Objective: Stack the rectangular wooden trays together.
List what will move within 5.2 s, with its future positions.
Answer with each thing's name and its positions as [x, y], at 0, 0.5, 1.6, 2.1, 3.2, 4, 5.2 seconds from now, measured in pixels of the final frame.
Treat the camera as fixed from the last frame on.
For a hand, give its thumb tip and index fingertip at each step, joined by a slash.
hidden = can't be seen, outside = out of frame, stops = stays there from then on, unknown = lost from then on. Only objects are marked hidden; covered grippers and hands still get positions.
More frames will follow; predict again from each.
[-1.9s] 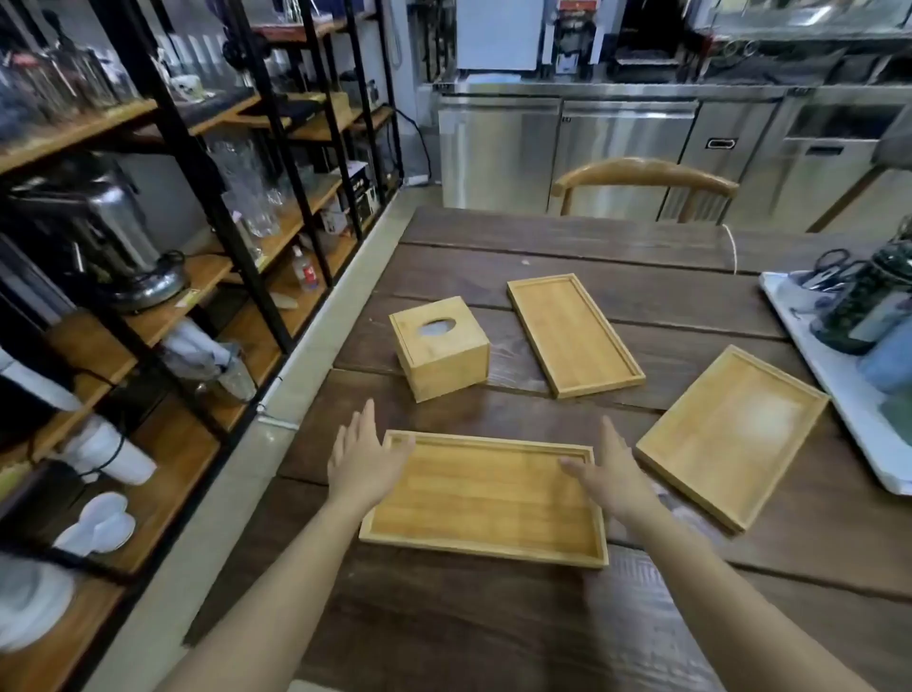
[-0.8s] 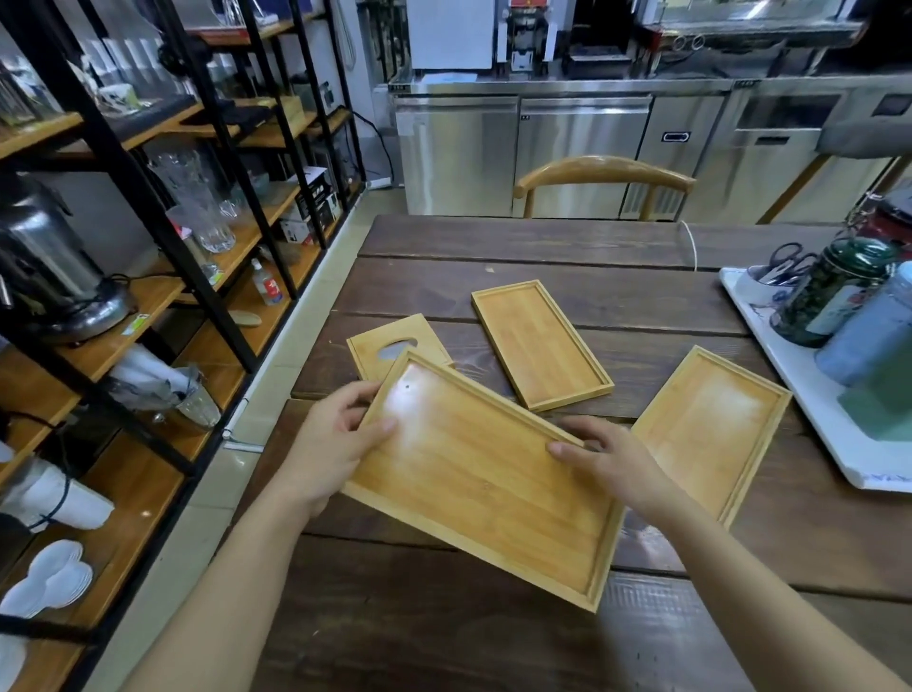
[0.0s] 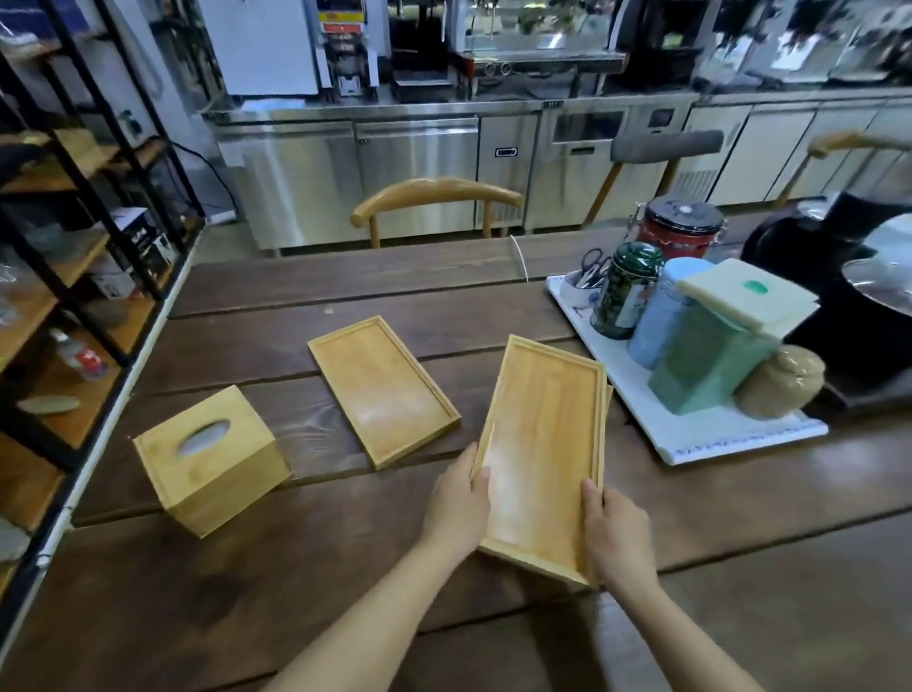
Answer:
rectangular wooden tray: [543, 454] [563, 441] [548, 431] [525, 496] [525, 496] [525, 496] [593, 416]
rectangular wooden tray: [382, 388] [382, 388] [382, 388] [382, 388] [495, 358] [550, 423] [572, 345]
rectangular wooden tray: [513, 495] [513, 495] [513, 495] [513, 495] [513, 495] [513, 495] [595, 402]
left hand: [484, 462]/[485, 436] [501, 450]/[502, 429] [496, 442]/[490, 428] [404, 409]/[370, 395] [449, 402]/[461, 387] [488, 453]/[502, 435] [538, 408]/[525, 388]
right hand: [591, 476]/[586, 507] [602, 465]/[602, 488] [583, 465]/[591, 495] [474, 397]/[478, 381] [540, 404]/[546, 424] [584, 476]/[594, 499] [607, 408]/[595, 396]

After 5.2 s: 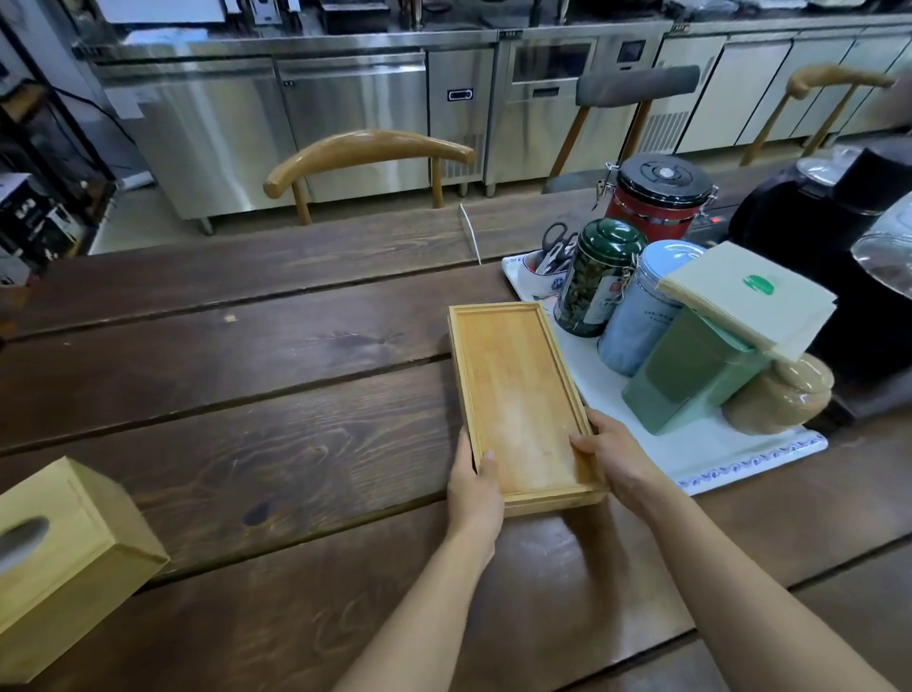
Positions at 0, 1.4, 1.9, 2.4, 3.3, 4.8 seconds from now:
rectangular wooden tray: [553, 501] [575, 472] [574, 473] [574, 474] [573, 478] [503, 447]
rectangular wooden tray: [522, 399] [537, 384] stops
rectangular wooden tray: [553, 509] [572, 493] [572, 493] [572, 492] [571, 492] [498, 456]
left hand: [487, 450]/[473, 418] [500, 401]/[471, 372] [499, 398]/[468, 372] [500, 398]/[468, 372] [506, 394]/[470, 371] [472, 322]/[449, 318]
right hand: [573, 441]/[559, 422] [593, 406]/[587, 389] [594, 399]/[586, 388] [593, 396]/[581, 399] [596, 393]/[584, 386] [532, 313]/[533, 319]

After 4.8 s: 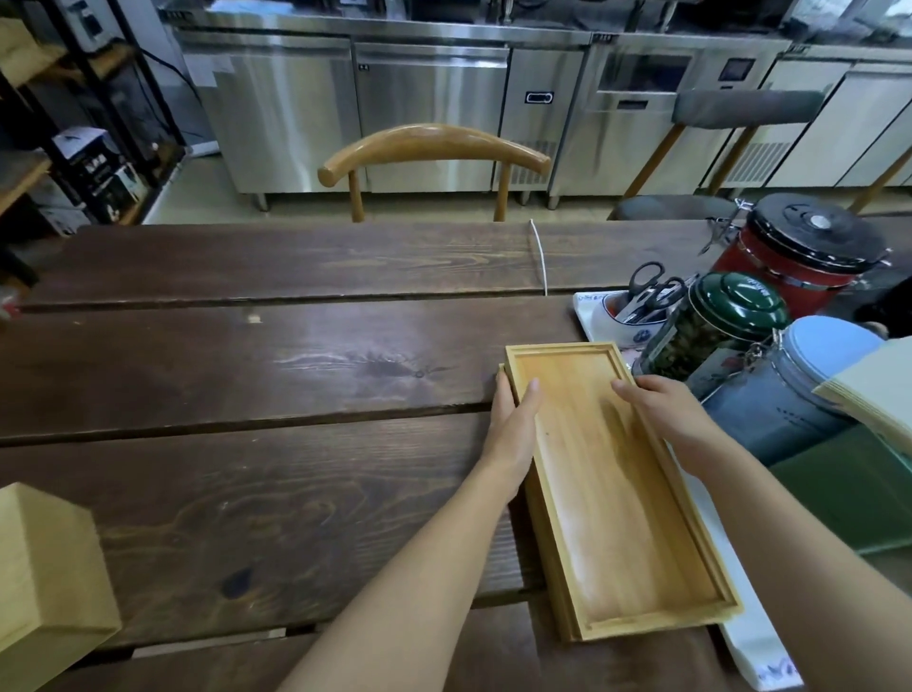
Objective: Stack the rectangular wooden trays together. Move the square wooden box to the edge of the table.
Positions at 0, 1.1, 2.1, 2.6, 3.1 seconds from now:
rectangular wooden tray: [553, 549] [537, 512] hidden hidden hidden
rectangular wooden tray: [543, 554] [528, 518] hidden hidden hidden
square wooden tissue box: [48, 582] [48, 582] [113, 546] outside outside
left hand: [536, 377]/[504, 361] [386, 385]/[368, 362] outside outside unknown
right hand: [614, 378]/[610, 380] [518, 349]/[534, 335] outside/[48, 505] outside unknown

